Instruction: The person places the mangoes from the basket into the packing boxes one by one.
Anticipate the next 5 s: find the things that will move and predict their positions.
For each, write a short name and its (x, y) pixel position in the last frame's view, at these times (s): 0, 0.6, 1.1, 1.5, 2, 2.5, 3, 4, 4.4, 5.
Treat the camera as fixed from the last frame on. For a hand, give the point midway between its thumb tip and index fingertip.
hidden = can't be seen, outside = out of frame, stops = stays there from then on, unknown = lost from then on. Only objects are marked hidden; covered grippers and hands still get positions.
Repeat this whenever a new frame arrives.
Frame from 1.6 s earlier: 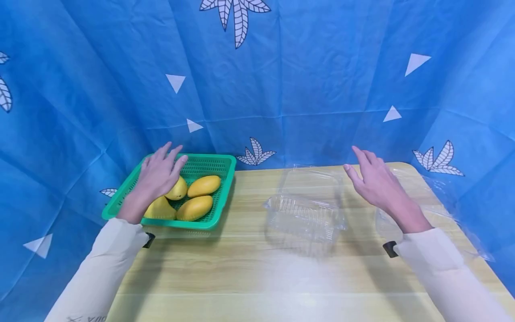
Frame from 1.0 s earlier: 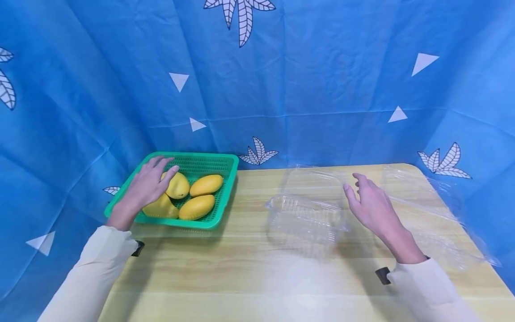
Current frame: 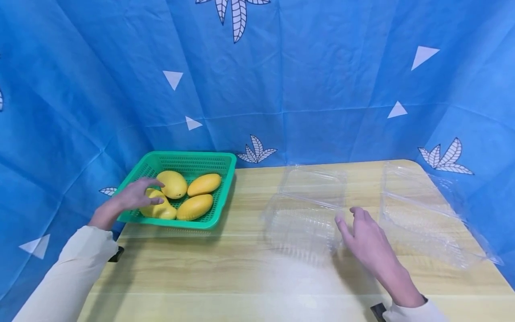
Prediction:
large yellow mango: (159, 207) (161, 208) (163, 207) (164, 208) (167, 207) (168, 202) (167, 190) (184, 173) (188, 174) (198, 175)
clear plastic clamshell box: (306, 216) (304, 219) (302, 219) (302, 218) (301, 217) (298, 214) (294, 211) stops
left hand: (160, 195) (149, 205) (150, 204) (156, 205) (162, 210) (164, 207) (167, 190) (181, 164) (182, 164) (187, 161)
right hand: (342, 213) (339, 232) (341, 232) (342, 230) (339, 227) (335, 222) (331, 216) (329, 211) stops

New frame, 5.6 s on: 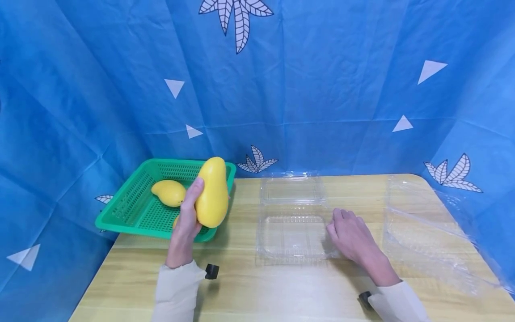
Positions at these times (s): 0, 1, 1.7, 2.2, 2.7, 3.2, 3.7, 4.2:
large yellow mango: (212, 192) (260, 206) (292, 225) (297, 232) (299, 238) (300, 243) stops
left hand: (205, 177) (255, 193) (290, 218) (297, 229) (299, 236) (299, 241) stops

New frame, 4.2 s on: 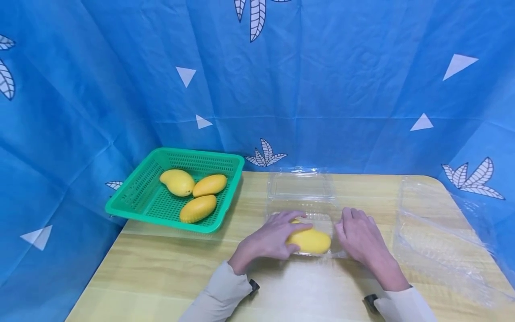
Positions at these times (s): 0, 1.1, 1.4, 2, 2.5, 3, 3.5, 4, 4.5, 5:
small orange-yellow mango: (198, 209) (198, 209) (198, 209) (198, 209) (198, 209) (198, 209) (201, 210) (201, 210) (200, 201) (210, 190)
left hand: (302, 239) (259, 193) (244, 178) (222, 175) (213, 185) (208, 198) (209, 205) (207, 206) (208, 198) (214, 185)

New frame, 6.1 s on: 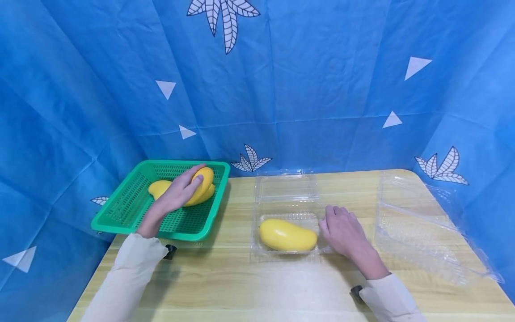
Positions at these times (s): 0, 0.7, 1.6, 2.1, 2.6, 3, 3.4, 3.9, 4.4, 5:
small orange-yellow mango: (199, 185) (204, 175) (236, 182) (258, 192) (275, 197) (283, 203) (288, 205) (293, 209) (297, 214) (300, 217)
left hand: (200, 169) (198, 157) (231, 168) (255, 180) (274, 189) (284, 199) (290, 202) (295, 207) (299, 211) (298, 215)

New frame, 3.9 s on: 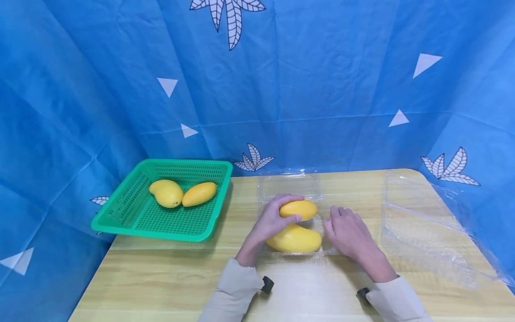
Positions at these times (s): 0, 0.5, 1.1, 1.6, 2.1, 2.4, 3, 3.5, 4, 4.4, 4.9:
small orange-yellow mango: (298, 210) (301, 214) (305, 218) (305, 219) (304, 218) stops
left hand: (300, 208) (303, 212) (302, 215) (297, 215) (290, 212) (276, 201) (259, 192) (253, 191) (255, 196) stops

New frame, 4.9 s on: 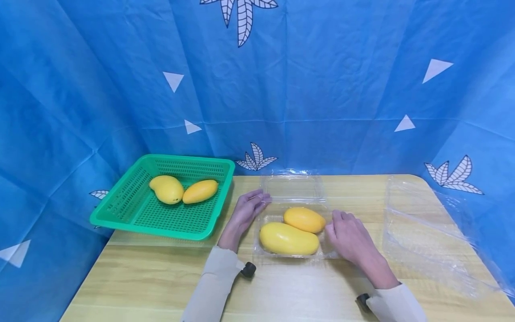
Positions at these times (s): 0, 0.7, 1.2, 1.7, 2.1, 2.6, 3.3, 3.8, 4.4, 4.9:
clear plastic clamshell box: (293, 216) (292, 211) (292, 208) (293, 211) (293, 213) (292, 219) (292, 225) stops
left hand: (259, 194) (259, 191) (258, 187) (259, 184) (258, 186) (257, 191) (259, 209) (259, 219) (257, 225) (254, 227)
right hand: (331, 227) (330, 226) (329, 225) (328, 225) (327, 225) (326, 225) (327, 218) (331, 229) (330, 233) (329, 240)

